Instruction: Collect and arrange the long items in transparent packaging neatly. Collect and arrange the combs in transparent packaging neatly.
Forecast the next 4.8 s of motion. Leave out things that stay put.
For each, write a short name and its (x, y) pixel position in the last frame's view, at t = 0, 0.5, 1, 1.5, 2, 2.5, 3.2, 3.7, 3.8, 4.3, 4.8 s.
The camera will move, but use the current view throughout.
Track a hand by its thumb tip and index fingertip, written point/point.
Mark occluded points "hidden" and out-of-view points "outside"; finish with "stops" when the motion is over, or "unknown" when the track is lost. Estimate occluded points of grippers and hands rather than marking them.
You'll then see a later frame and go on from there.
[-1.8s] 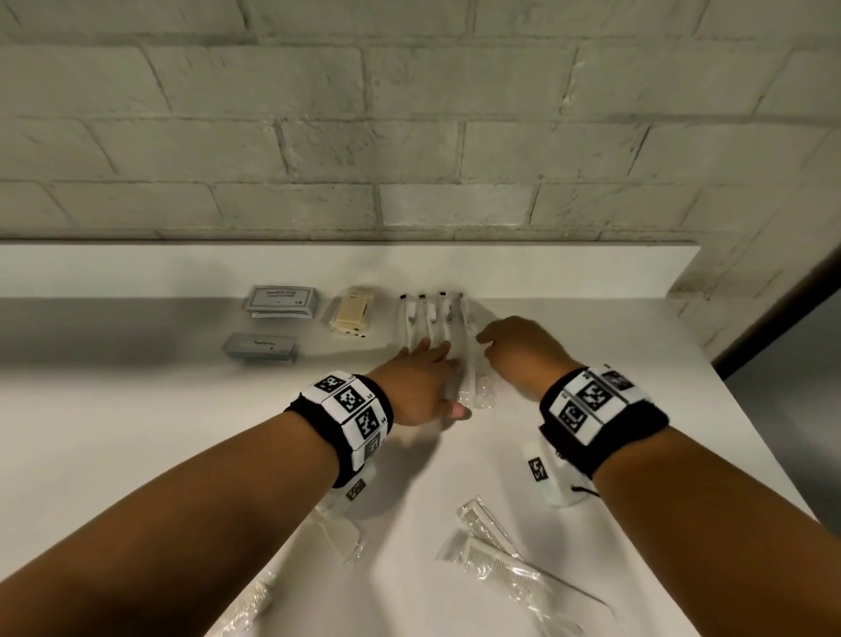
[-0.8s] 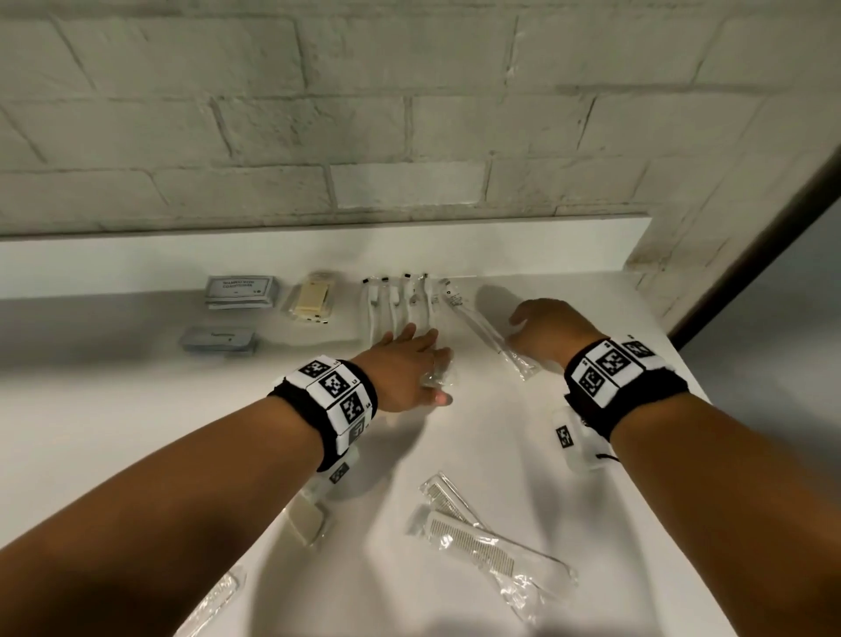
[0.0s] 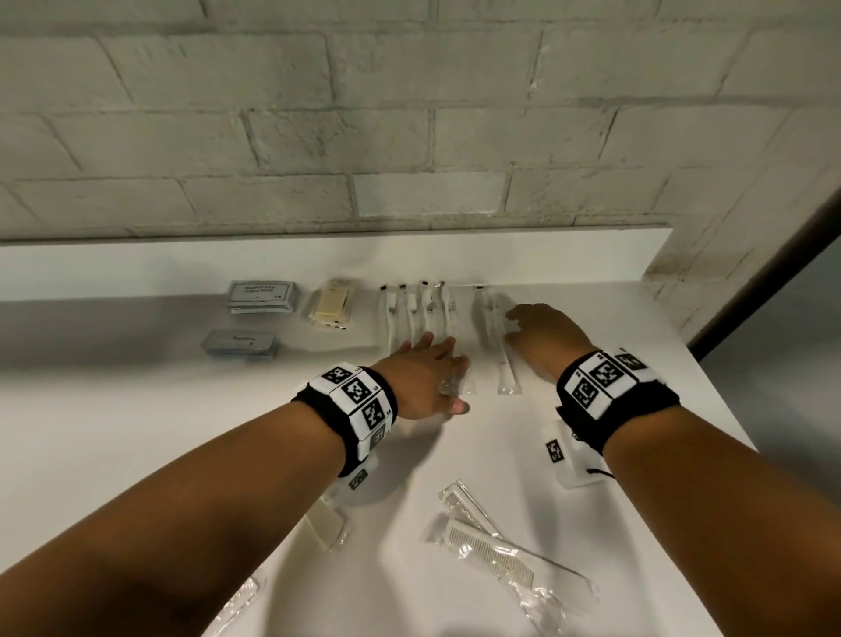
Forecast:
wrapped white toothbrush: (499, 341) (475, 335) (473, 335) (473, 336) (470, 323) stops
white comb in clear wrapper: (327, 523) (327, 523) (327, 523) (327, 523) (327, 523) (243, 568) outside (315, 591) (353, 565) (569, 474) (595, 409)
white comb in clear wrapper: (234, 605) (234, 605) (234, 605) (234, 605) (234, 605) (234, 605) (295, 585) (337, 571) (359, 556) (577, 476) (608, 403)
white comb in clear wrapper: (506, 556) (506, 556) (506, 556) (506, 556) (506, 556) (451, 536) outside (460, 578) (452, 563) (669, 497) (699, 419)
white comb in clear wrapper: hidden hidden hidden hidden outside outside outside (475, 548) (463, 530) (624, 459) (646, 407)
white comb in clear wrapper: (480, 521) (480, 521) (480, 521) (480, 521) (480, 521) (480, 521) (480, 521) (492, 558) (472, 530) (628, 459) (660, 415)
left hand: (467, 407)/(468, 355) (454, 382)/(438, 322) (392, 357)/(394, 324) (378, 359)/(388, 312) (281, 521)/(307, 463) (246, 569)/(229, 528) outside/(184, 635) (298, 628)/(289, 590) (339, 601)/(329, 566) (617, 454)/(583, 436) (593, 369)/(583, 377)
right hand: (514, 334)/(512, 314) (482, 351)/(477, 319) (500, 342)/(476, 310) (493, 331)/(490, 313) (499, 491)/(503, 441) (495, 550)/(499, 546) outside (466, 585)/(503, 564) (487, 594)/(502, 542) (604, 471)/(589, 444) (624, 401)/(615, 385)

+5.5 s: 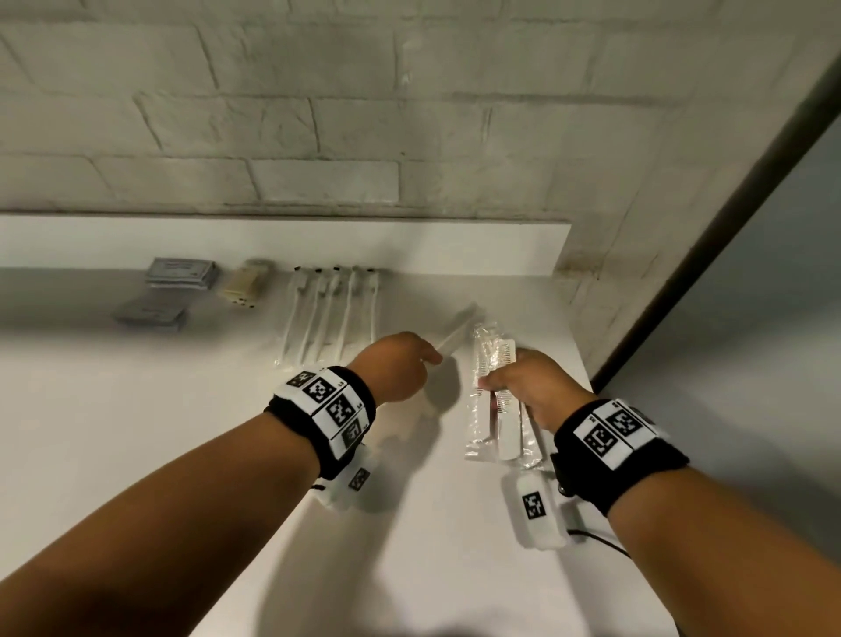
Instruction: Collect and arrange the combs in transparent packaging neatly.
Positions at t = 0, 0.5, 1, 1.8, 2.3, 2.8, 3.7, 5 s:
white comb in clear wrapper: (449, 338) (444, 341) (458, 361) (419, 317) (419, 334) (417, 326) (421, 328) hidden
white comb in clear wrapper: (482, 398) (478, 408) (467, 432) (458, 321) (456, 330) (446, 317) (452, 312) (452, 312)
white comb in clear wrapper: (503, 398) (506, 420) (512, 377) (512, 377) (512, 377) (512, 377) (497, 327) (493, 328)
white comb in clear wrapper: (509, 402) (505, 417) hidden hidden (429, 441) stops
white comb in clear wrapper: (522, 414) (514, 430) hidden hidden (478, 410) stops
left hand: (414, 359)/(440, 355) (416, 378)/(423, 371) (433, 415)/(431, 397) (435, 369)/(422, 344) (427, 330)/(422, 295) (425, 341)/(423, 297) (426, 348)/(422, 311) (454, 344)/(452, 315)
right hand: (482, 388)/(480, 372) (490, 376)/(504, 363) (458, 415)/(458, 395) (460, 355)/(456, 313) (460, 339)/(458, 311) (451, 324)/(453, 275) (484, 304)/(500, 278) (501, 334)/(484, 296)

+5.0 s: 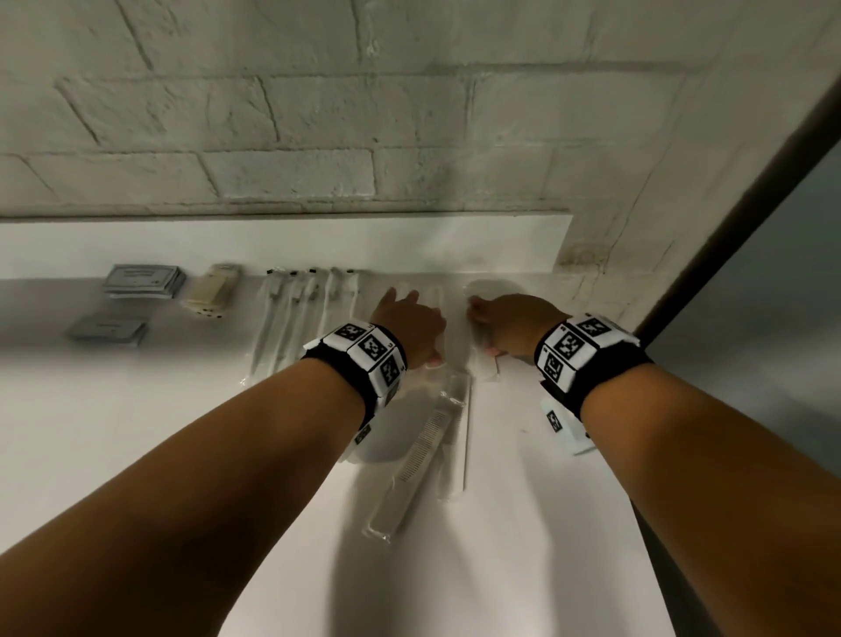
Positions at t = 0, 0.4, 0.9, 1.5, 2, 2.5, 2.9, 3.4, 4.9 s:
white comb in clear wrapper: (484, 338) (470, 334) (482, 309) stops
white comb in clear wrapper: (413, 466) (413, 466) (413, 466) (398, 473) (462, 373) (494, 373) (503, 341) (489, 326) (501, 325)
white comb in clear wrapper: (456, 436) (456, 436) (456, 436) (456, 436) (456, 436) (456, 436) (456, 436) (456, 436) (566, 452)
left hand: (441, 355)/(439, 321) (440, 356)/(438, 324) (440, 348)/(437, 319) (438, 353)/(437, 316) (444, 354)/(441, 320) (485, 343)/(473, 308) (482, 359)/(469, 315) (462, 331)/(455, 297) (479, 361)/(475, 331)
right hand: (494, 342)/(475, 299) (470, 323)/(460, 306) (441, 443)/(421, 421) (444, 444)/(427, 436) (486, 349)/(471, 345) (492, 375)/(506, 349) (506, 361)/(498, 294) (491, 349)/(475, 310) (559, 466)/(543, 401)

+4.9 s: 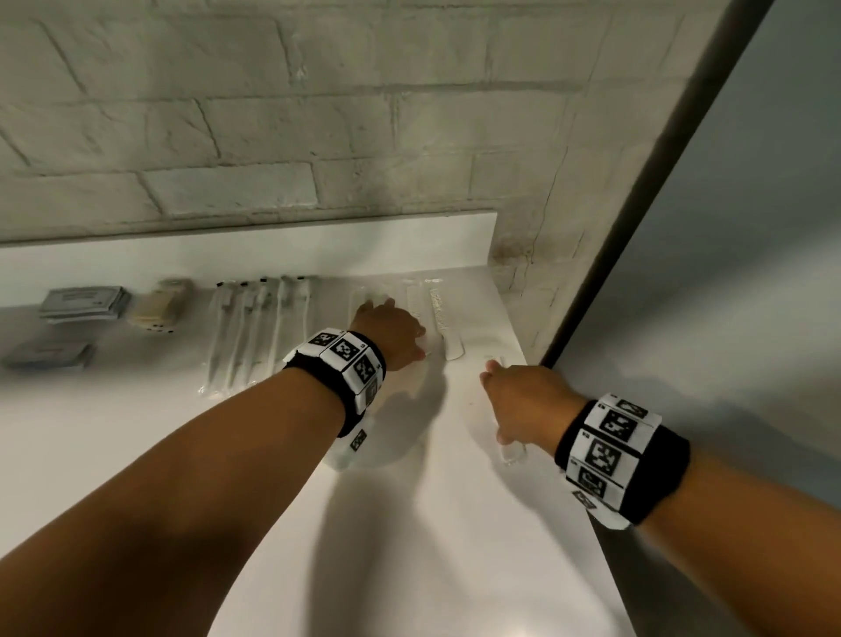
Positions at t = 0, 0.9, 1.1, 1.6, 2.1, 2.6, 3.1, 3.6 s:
white comb in clear wrapper: (445, 320) (445, 320) (445, 320) (394, 317) (390, 320) (418, 316) (452, 318) (452, 318)
white comb in clear wrapper: (505, 414) (488, 321) (488, 320) (477, 328) (467, 336) (457, 344) (489, 321) (490, 322)
left hand: (427, 348)/(422, 322) (460, 340)/(450, 315) (461, 340)/(451, 313) (373, 344)/(369, 309) (376, 336)/(368, 306) (396, 339)/(391, 312) (428, 342)/(420, 328) (459, 340)/(446, 310)
right hand: (502, 429)/(486, 377) (482, 331)/(471, 290) (482, 330)/(470, 287) (387, 341)/(390, 314) (394, 338)/(394, 311) (432, 317)/(420, 293) (500, 333)/(485, 309) (499, 331)/(484, 311)

